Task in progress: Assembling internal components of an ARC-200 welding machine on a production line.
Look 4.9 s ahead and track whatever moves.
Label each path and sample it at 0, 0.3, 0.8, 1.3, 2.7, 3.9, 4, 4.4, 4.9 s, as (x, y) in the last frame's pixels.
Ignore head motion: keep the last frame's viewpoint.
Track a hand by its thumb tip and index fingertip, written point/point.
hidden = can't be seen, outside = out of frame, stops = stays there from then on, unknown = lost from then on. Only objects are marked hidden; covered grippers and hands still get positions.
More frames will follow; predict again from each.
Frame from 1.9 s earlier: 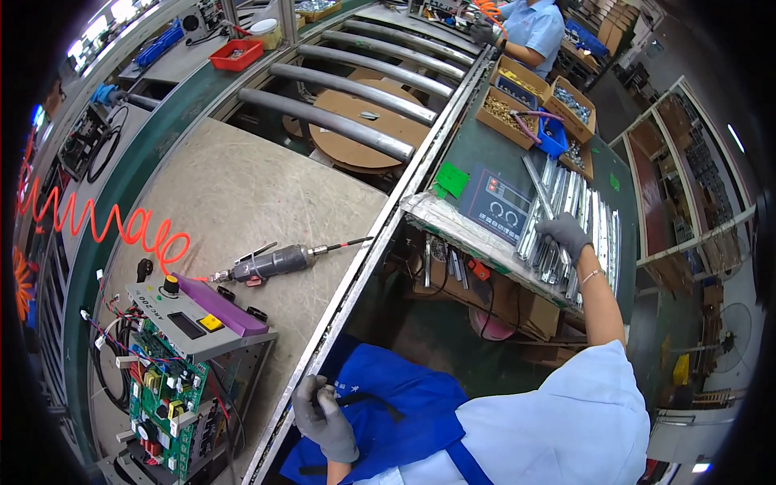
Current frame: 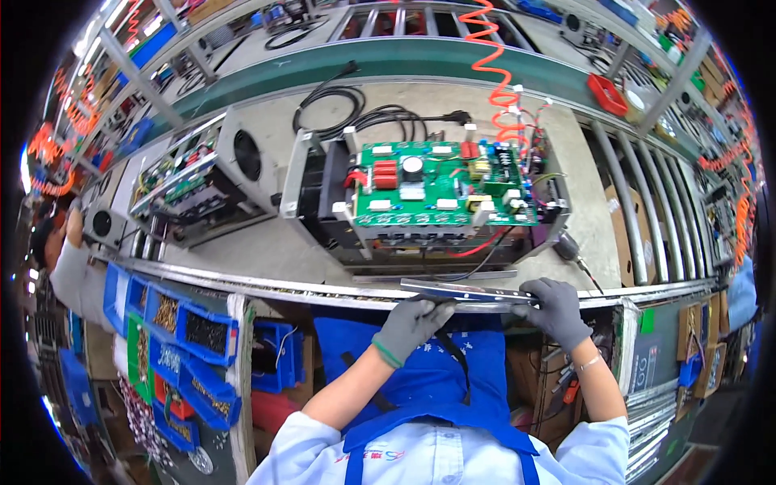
long silver metal rail: (467, 291) (430, 277) stops
long silver metal rail: (473, 301) (485, 282) (498, 280) stops
wire bundle with white connectors: (524, 131) (524, 131) (524, 131) (511, 117) (519, 136) (530, 155) (532, 156) (531, 164) (528, 165)
left hand: (440, 311)/(446, 294) (442, 312)/(456, 302) (527, 136)/(540, 109) (504, 117)/(496, 102) (517, 130)/(503, 152) (518, 171)/(510, 162) (518, 156)/(509, 160) (509, 144)/(500, 155) (504, 135)/(503, 146)
right hand: (522, 307)/(528, 292) (530, 287)/(535, 277) (551, 273)/(556, 254) (518, 129)/(527, 92) (527, 141)/(527, 138) (539, 172)/(534, 161) (543, 172)/(540, 165) (540, 177)/(541, 175) (535, 181)/(533, 177)

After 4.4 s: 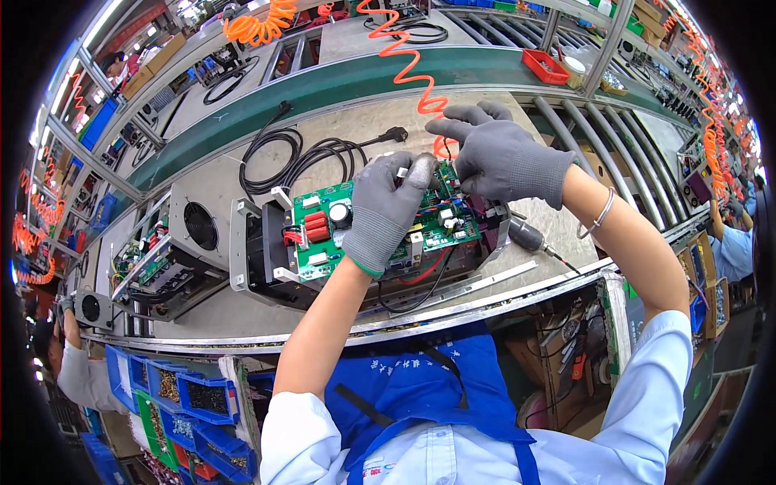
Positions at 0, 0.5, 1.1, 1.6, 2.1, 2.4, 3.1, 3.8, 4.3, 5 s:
wire bundle with white connectors: (458, 175) (456, 177) (429, 154) (424, 144) (450, 155) (452, 160) (455, 169) (461, 138) (425, 150) (434, 154)
left hand: (429, 162)/(426, 173) (419, 157)/(426, 164) (425, 117)/(418, 126) (420, 148)/(415, 118) (408, 172)/(370, 136) (404, 172)/(374, 142) (408, 175)/(382, 146) (408, 170)/(387, 147) (408, 141)/(410, 137) (406, 145)/(398, 144)
right hand: (474, 182)/(475, 180) (470, 187)/(468, 184) (437, 153)/(434, 141) (441, 143)/(438, 136) (431, 134)/(432, 129) (449, 149)/(449, 146) (448, 156)/(445, 154) (447, 111)/(467, 118) (425, 145)/(426, 139) (442, 152)/(440, 147)

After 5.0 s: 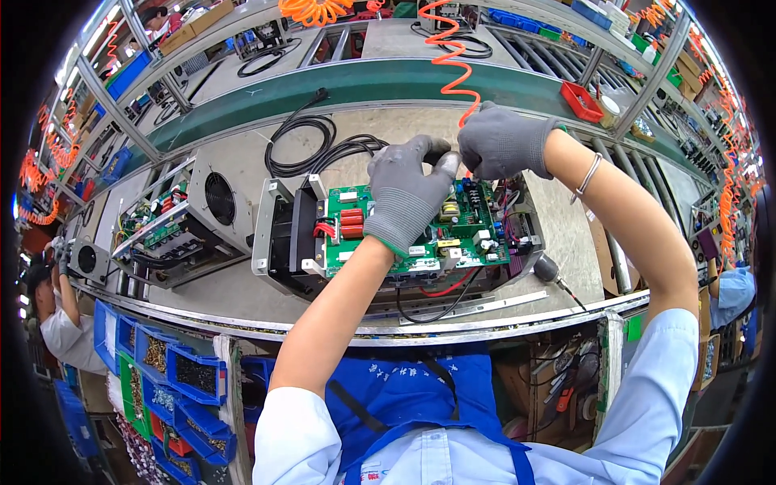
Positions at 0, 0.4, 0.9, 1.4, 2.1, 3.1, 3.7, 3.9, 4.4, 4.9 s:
wire bundle with white connectors: (479, 172) (479, 176) (497, 170) (486, 159) (491, 176) (500, 176) (498, 195) (505, 201) (502, 202) (497, 208)
left hand: (454, 158)/(444, 155) (460, 163)/(450, 157) (459, 161)/(453, 158) (461, 159)/(459, 144) (475, 167)/(476, 172) (492, 171)/(488, 165) (442, 166)/(433, 157) (436, 167)/(431, 158) (439, 171)/(431, 160) (497, 343)/(504, 316)
right hand: (484, 171)/(482, 165) (481, 179)/(483, 171) (461, 140)/(499, 152) (492, 165)/(487, 157) (494, 176)/(488, 161) (505, 179)/(505, 175) (497, 189)/(497, 186) (520, 205)/(519, 204) (524, 219)/(518, 216) (519, 223)/(514, 215)

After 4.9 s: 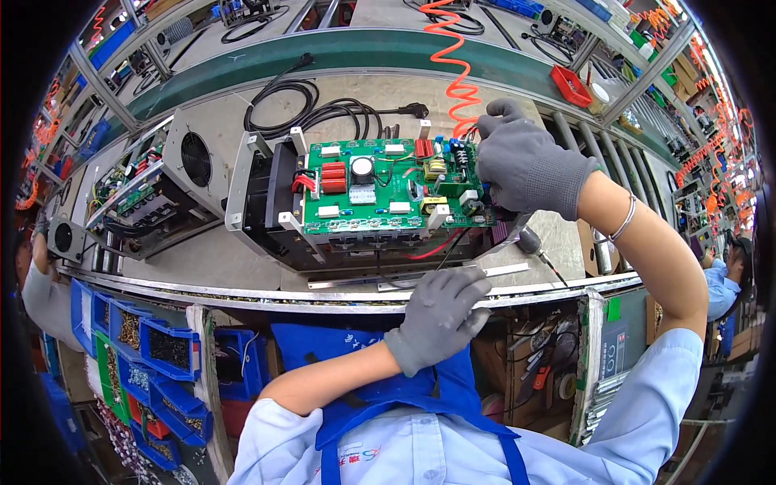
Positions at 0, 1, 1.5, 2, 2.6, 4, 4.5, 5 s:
wire bundle with white connectors: (485, 172) (476, 137) (498, 144) (507, 158) (498, 175) (480, 148) stops
left hand: (481, 312)/(490, 283) (486, 253)/(471, 229) (510, 264)/(500, 233) (513, 257)/(512, 249) (488, 271)/(485, 257) (480, 283)/(477, 269) (492, 183)/(496, 156) (473, 151)/(463, 140)
right hand: (508, 189)/(503, 181) (482, 124)/(475, 134) (502, 115)/(497, 128) (481, 155)/(487, 159) (483, 168)/(478, 166) (464, 122)/(465, 126) (488, 129)/(474, 131) (492, 138)/(481, 135)

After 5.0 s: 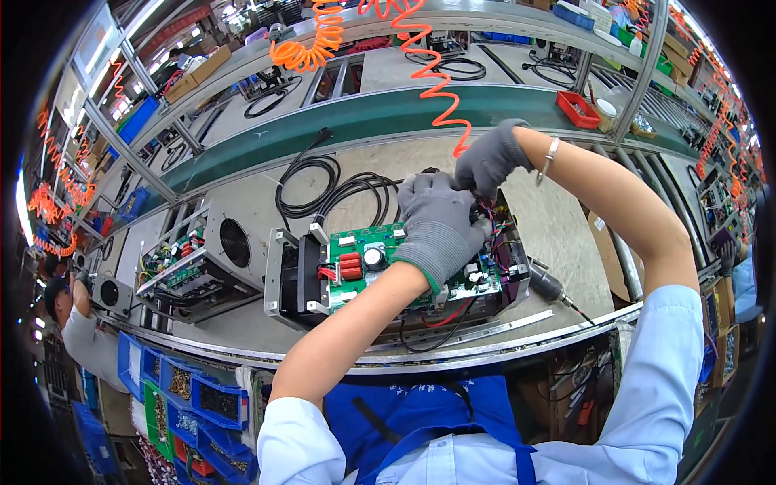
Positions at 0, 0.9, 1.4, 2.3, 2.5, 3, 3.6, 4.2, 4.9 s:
wire bundle with white connectors: (483, 206) (469, 207) (470, 205) (487, 201) (488, 201) (486, 202) (501, 228) (490, 220) (476, 210)
left hand: (472, 218)/(463, 207) (461, 204)/(453, 199) (458, 201)/(450, 194) (476, 209)/(462, 213) (478, 209)/(462, 210) (478, 210)/(461, 208) (492, 235)/(490, 208) (510, 230)/(511, 222) (272, 218)/(267, 198)
right hand: (491, 199)/(483, 195) (475, 212)/(472, 195) (477, 214)/(474, 199) (498, 228)/(496, 225) (497, 226)/(496, 222) (499, 228)/(497, 224) (551, 281)/(548, 261) (561, 340)/(565, 315) (533, 218)/(527, 209)

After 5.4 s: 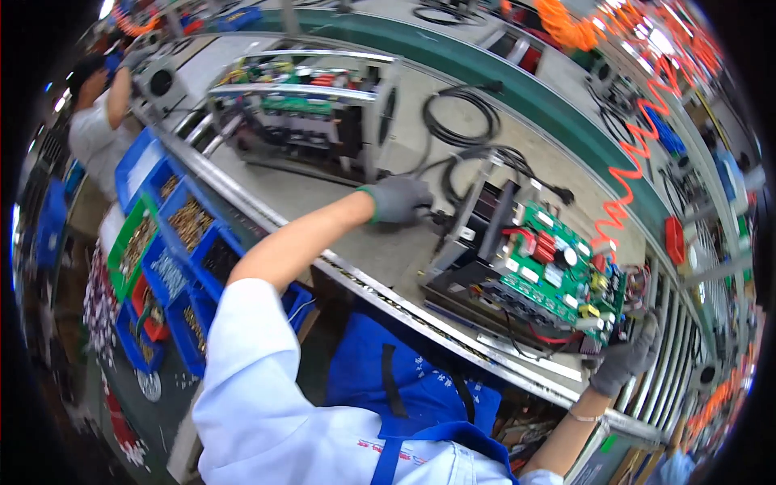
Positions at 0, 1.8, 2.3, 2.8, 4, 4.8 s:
long silver metal rail: (467, 327) (436, 272) (552, 296) (543, 267) (556, 268) (556, 268)
left hand: (422, 213)/(423, 206) (414, 275)/(421, 217) (580, 332)/(591, 306) (580, 305)/(574, 284) (188, 226)/(191, 212) (179, 214)/(180, 208)
right hand: (648, 321)/(650, 308) (476, 375)/(479, 368) (478, 382)/(495, 358) (487, 387)/(502, 364) (469, 370)/(472, 349) (460, 361)/(464, 339)

